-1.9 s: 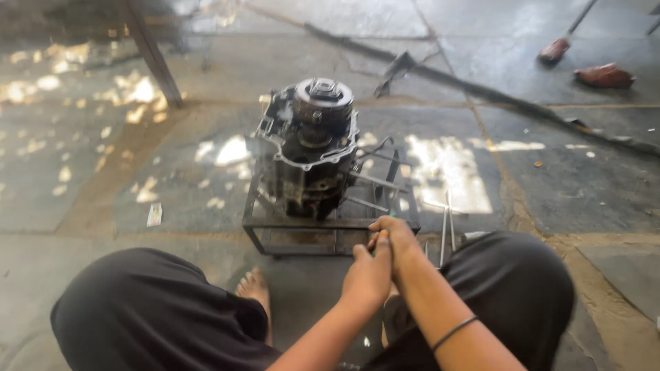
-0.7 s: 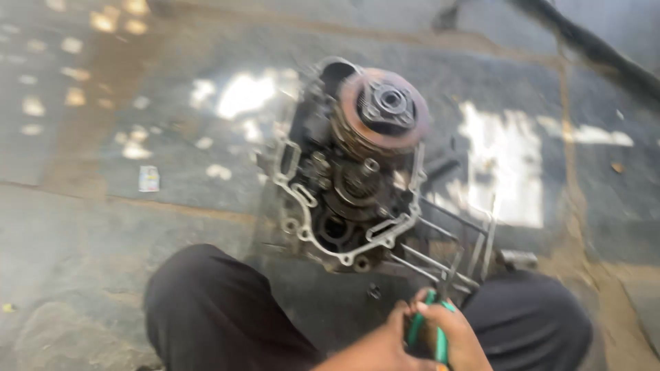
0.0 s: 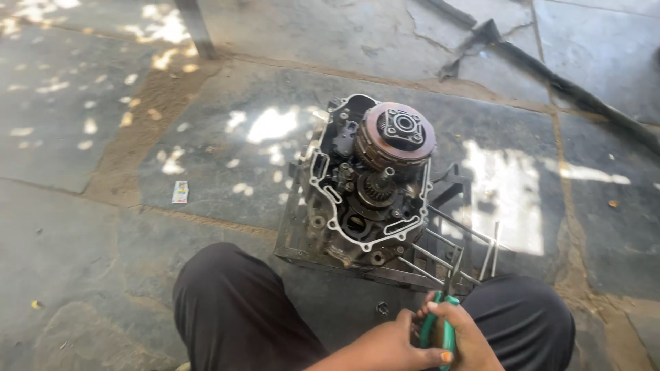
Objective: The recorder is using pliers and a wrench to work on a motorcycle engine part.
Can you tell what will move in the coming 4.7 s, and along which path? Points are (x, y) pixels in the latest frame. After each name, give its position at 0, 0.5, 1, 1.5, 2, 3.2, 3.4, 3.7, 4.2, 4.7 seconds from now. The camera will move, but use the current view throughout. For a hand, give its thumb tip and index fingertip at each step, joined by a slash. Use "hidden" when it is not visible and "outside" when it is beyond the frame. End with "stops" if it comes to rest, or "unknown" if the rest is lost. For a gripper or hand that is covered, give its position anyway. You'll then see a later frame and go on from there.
green-handled pliers: (442, 312) outside outside (489, 334) (486, 348) hidden hidden hidden hidden hidden
steel open-ended wrench: hidden hidden hidden hidden hidden (425, 339) (403, 315) (392, 308) (400, 306) (409, 304)
left hand: (443, 358)/(408, 315) (346, 336)/(333, 326) (312, 321)/(305, 306) unknown
right hand: (435, 307)/(427, 302) outside outside (493, 342)/(505, 334) (434, 334)/(444, 334) (426, 323)/(405, 331) (405, 295)/(385, 306) (399, 288)/(377, 301) (406, 285)/(386, 298) (410, 281)/(408, 308)

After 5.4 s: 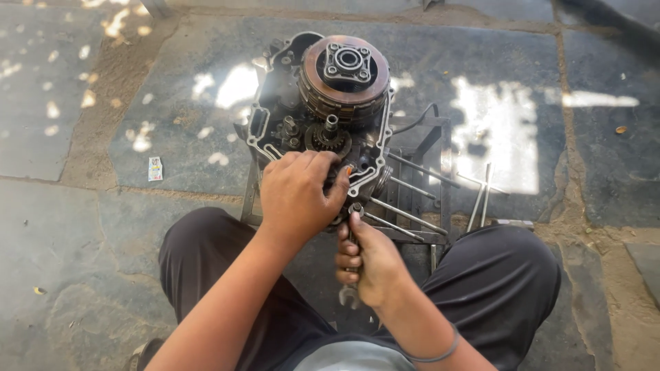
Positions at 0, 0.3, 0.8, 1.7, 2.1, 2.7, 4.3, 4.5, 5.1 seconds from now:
steel open-ended wrench: (352, 256) (355, 253) (361, 253) (408, 287) (382, 318) (355, 257) hidden hidden hidden
left hand: (345, 169)/(333, 158) (341, 169)/(329, 157) (343, 170)/(329, 156) (332, 172)/(321, 175) (336, 170)/(333, 166) (337, 176)/(329, 173) unknown
right hand: (359, 214)/(351, 234) (356, 212)/(350, 236) (355, 208)/(355, 235) (400, 262)/(394, 275) (383, 296)/(352, 311) (362, 238)/(352, 233) unknown

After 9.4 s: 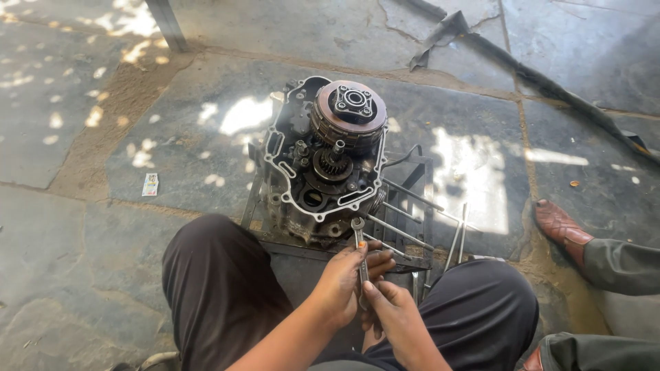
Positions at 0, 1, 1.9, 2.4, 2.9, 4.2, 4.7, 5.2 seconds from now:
steel open-ended wrench: (363, 268) (381, 259) (383, 246) (383, 248) (381, 245) (386, 257) (341, 271) (348, 249)
left hand: (361, 244)/(377, 245) (370, 227)/(393, 232) (386, 204)/(395, 215) (385, 204)/(392, 218) (386, 209)/(395, 219) (368, 221)/(386, 233) (351, 254)/(360, 265) (374, 254)/(359, 239)
right hand: (368, 286)/(365, 306) (391, 265)/(386, 280) (364, 260)/(404, 220) (369, 256)/(401, 238) (360, 252)/(401, 217) (393, 269)/(410, 248) (360, 273)/(365, 252) (359, 272)/(350, 260)

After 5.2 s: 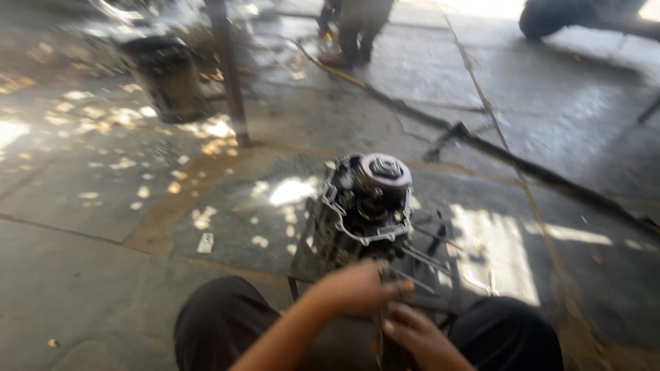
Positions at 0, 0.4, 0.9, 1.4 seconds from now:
steel open-ended wrench: (384, 301) (384, 309) (388, 323) (389, 314)
left hand: (410, 292)/(395, 285) (372, 229)/(364, 222) (385, 233)/(377, 221) (393, 238)/(387, 225)
right hand: (393, 331)/(382, 321) (380, 313)/(380, 307) (384, 316)/(381, 315) (387, 311)/(377, 310)

